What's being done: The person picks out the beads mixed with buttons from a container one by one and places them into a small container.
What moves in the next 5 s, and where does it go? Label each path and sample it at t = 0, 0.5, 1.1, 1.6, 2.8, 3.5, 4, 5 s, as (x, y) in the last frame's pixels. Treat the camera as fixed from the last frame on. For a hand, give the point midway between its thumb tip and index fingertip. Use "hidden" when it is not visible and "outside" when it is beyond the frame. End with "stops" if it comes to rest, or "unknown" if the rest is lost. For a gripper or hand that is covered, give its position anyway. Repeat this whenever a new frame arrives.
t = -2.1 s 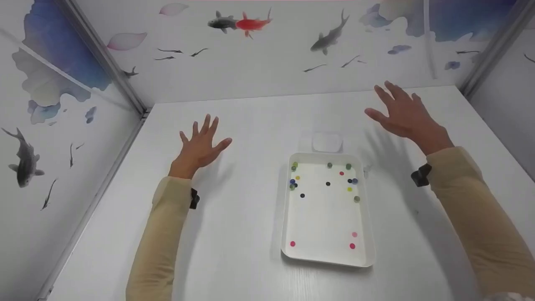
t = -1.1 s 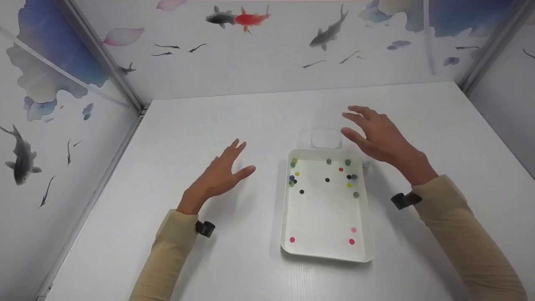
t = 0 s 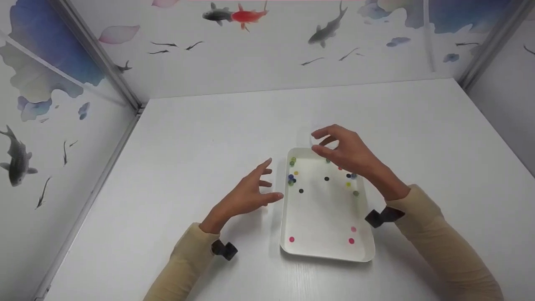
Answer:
pale green glass marble: (291, 182) (291, 182) (291, 182) (291, 182) hidden hidden hidden (304, 164)
left hand: (282, 177) (288, 182) (292, 188) stops
right hand: (317, 144) (305, 158) (298, 171) (297, 180) (295, 184) (294, 184) (298, 184) (307, 166)

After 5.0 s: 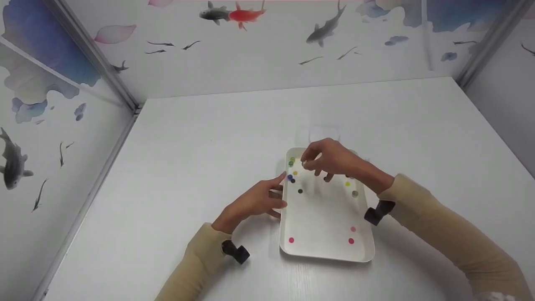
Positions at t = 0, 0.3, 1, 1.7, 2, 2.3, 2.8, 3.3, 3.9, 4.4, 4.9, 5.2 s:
pale green glass marble: (303, 164) (306, 157) (314, 138) (320, 124) (323, 118) (326, 117) (324, 119) (324, 119) hidden hidden hidden hidden
right hand: (307, 166) (310, 160) (317, 139) (323, 123) (326, 118) (329, 118) (326, 120) (328, 121) (329, 121) (325, 124) (316, 133) (309, 142)

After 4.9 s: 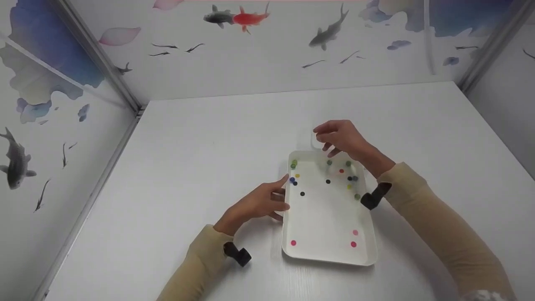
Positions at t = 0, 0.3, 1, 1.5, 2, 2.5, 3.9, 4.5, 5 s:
blue glass marble: (292, 179) (292, 179) (292, 179) (292, 179) (292, 179) (292, 180) (297, 167) (305, 153) (309, 146)
right hand: (319, 136) (311, 145) (300, 164) (296, 175) (296, 178) (295, 182) (300, 167) (308, 154) (312, 146)

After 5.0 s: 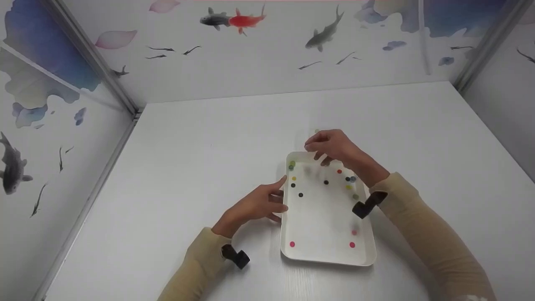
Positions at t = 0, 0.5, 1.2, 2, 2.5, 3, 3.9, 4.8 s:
blue glass marble: (307, 147) (314, 137) (325, 124) (330, 121) (313, 143) stops
right hand: (309, 147) (317, 138) (328, 124) (333, 121) (333, 122) (328, 125) (309, 143) (297, 160)

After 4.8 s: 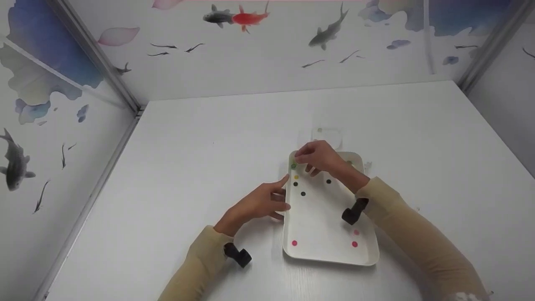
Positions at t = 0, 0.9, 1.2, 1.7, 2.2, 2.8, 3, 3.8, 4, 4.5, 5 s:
dark green glass marble: (293, 166) (293, 166) (294, 167) (293, 168) (293, 167) (295, 159) (299, 153) (316, 134) (320, 130) (329, 123) (333, 124)
right hand: (300, 159) (297, 167) (296, 169) (296, 170) (296, 169) (299, 160) (301, 154) (319, 135) (323, 130) (333, 124) (335, 124)

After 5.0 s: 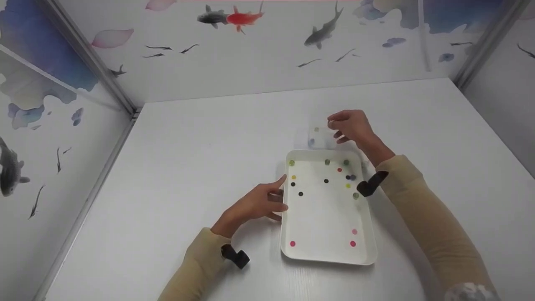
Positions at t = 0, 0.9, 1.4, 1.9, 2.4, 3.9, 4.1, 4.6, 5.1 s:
dark green glass marble: (329, 123) (318, 138) hidden hidden hidden hidden hidden hidden hidden
right hand: (332, 123) (333, 124) (328, 126) (319, 132) (309, 142) (296, 165) stops

